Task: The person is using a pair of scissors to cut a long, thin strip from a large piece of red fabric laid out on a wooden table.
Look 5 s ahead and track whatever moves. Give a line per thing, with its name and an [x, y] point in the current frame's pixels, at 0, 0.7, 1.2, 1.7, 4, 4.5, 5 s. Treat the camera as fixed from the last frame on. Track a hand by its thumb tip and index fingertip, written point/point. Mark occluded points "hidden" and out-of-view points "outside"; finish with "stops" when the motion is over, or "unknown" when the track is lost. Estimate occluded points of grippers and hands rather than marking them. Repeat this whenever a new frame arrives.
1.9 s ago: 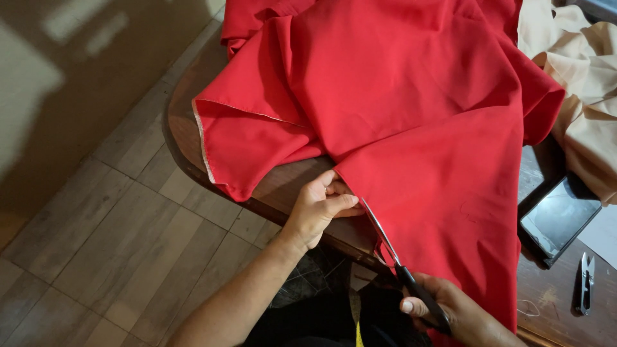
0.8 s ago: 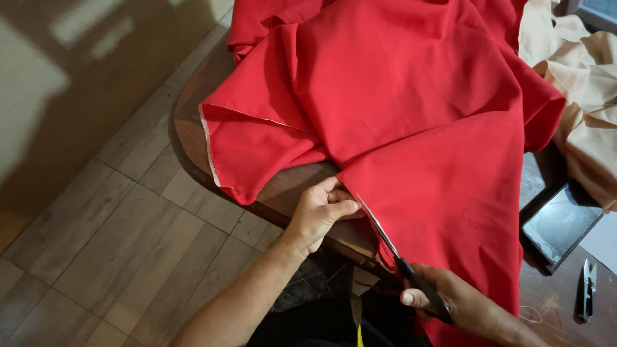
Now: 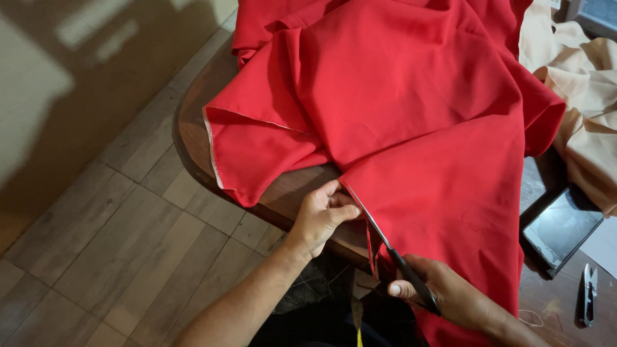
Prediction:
large red fabric: [410, 126] [411, 128] [409, 135] [406, 136] [490, 75] [520, 52] [390, 94]
black-handled scissors: [390, 249] [390, 250] [403, 305] [395, 301] [591, 241] [569, 159] [553, 99]
left hand: [359, 212]/[360, 195] [363, 217]/[364, 195] [366, 242]/[358, 182] [357, 234]/[341, 182] unknown
right hand: [391, 288]/[398, 286] [386, 286]/[404, 289] outside/[416, 346] [389, 341]/[399, 337] [504, 223]/[564, 218] outside [514, 125]/[553, 112]

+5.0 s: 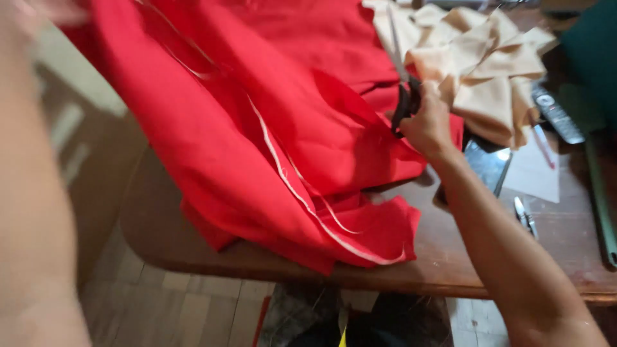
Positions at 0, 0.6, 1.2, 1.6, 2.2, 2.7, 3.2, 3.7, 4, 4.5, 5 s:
large red fabric: [280, 130] [284, 140] [283, 157] [278, 163] stops
black-handled scissors: [405, 82] [366, 215] [408, 262] [409, 268] [425, 305] [413, 304] [409, 305] [407, 303] [407, 302] [410, 303] [403, 298]
left hand: [100, 29]/[99, 23] [344, 251]/[335, 237] [368, 303]/[363, 288] [350, 270]/[355, 280] [362, 282]/[362, 277] [362, 281]/[362, 275] [359, 280]/[357, 274] [356, 278]/[354, 270] [354, 277]/[353, 270] [353, 278]/[353, 274] [357, 281]/[358, 275]
right hand: [390, 113]/[411, 91] [380, 256]/[367, 224] [381, 305]/[397, 290] [375, 303]/[392, 294] outside/[433, 322] outside/[425, 312] outside/[427, 318] outside/[439, 324] outside/[440, 325] outside/[440, 322] [399, 346]/[432, 315]

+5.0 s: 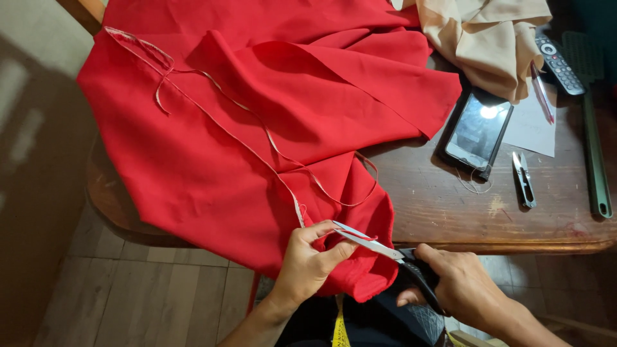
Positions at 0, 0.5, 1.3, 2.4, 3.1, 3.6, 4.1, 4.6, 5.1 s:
black-handled scissors: [400, 256] [397, 255] [412, 265] [414, 260] [407, 256] [398, 252] [394, 251] [389, 251] [386, 252]
left hand: [358, 243]/[358, 237] [364, 250]/[369, 240] [328, 234]/[304, 241] [340, 243]/[343, 237] [339, 239]/[342, 232] [341, 241]/[343, 235] [344, 247]/[348, 237] [346, 253]/[352, 240] [351, 259]/[358, 243]
right hand: [397, 303]/[429, 272] [394, 303]/[422, 266] [414, 313]/[441, 278] [416, 306]/[443, 273] [406, 303]/[434, 269] [396, 301]/[425, 264] [394, 301]/[421, 261] [389, 300]/[415, 261] [387, 302]/[411, 259]

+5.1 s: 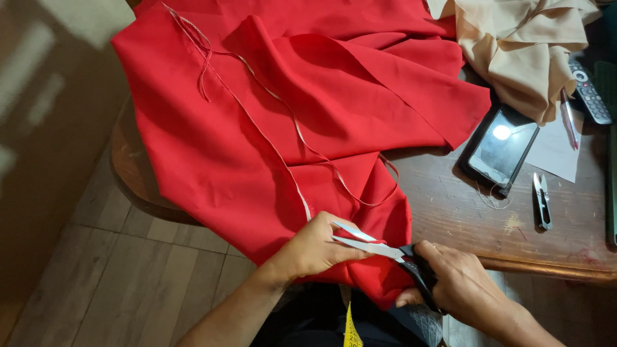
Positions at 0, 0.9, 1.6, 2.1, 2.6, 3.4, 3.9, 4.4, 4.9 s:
black-handled scissors: [400, 255] [425, 272] [421, 268] [418, 260] [414, 259] [404, 254] [417, 261] [416, 254] [411, 251]
left hand: [373, 257]/[379, 242] [338, 235]/[337, 236] [361, 243]/[363, 237] [362, 238]/[364, 232] [363, 238]/[366, 233] [371, 249]/[368, 245] [355, 249]/[327, 226] [363, 228]/[333, 218] [362, 230]/[332, 218]
right hand: [397, 305]/[425, 265] [421, 320]/[452, 290] [417, 313]/[446, 285] [414, 307]/[438, 275] [409, 303]/[437, 274] [401, 299]/[426, 267] [413, 308]/[441, 280] [410, 300]/[434, 269] [404, 299]/[433, 268]

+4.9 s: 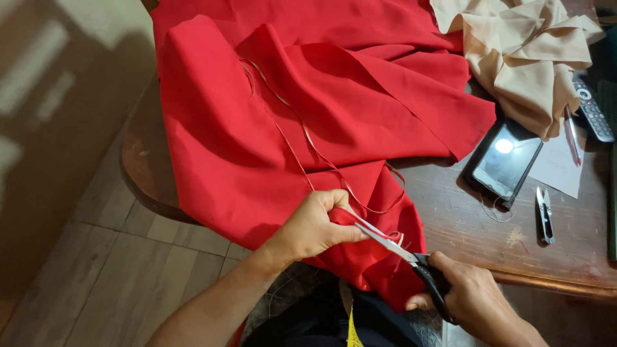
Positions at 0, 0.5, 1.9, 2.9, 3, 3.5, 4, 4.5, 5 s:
black-handled scissors: [414, 260] [409, 259] [413, 261] [406, 255] [402, 252] [411, 258] [417, 262] [410, 258] [407, 258]
right hand: [406, 308]/[435, 278] [401, 308]/[429, 274] [405, 308]/[430, 270] [399, 297]/[425, 266] [394, 298]/[420, 262] [404, 302]/[431, 272] [406, 307]/[431, 272] [402, 302]/[425, 268] [400, 301]/[424, 270]

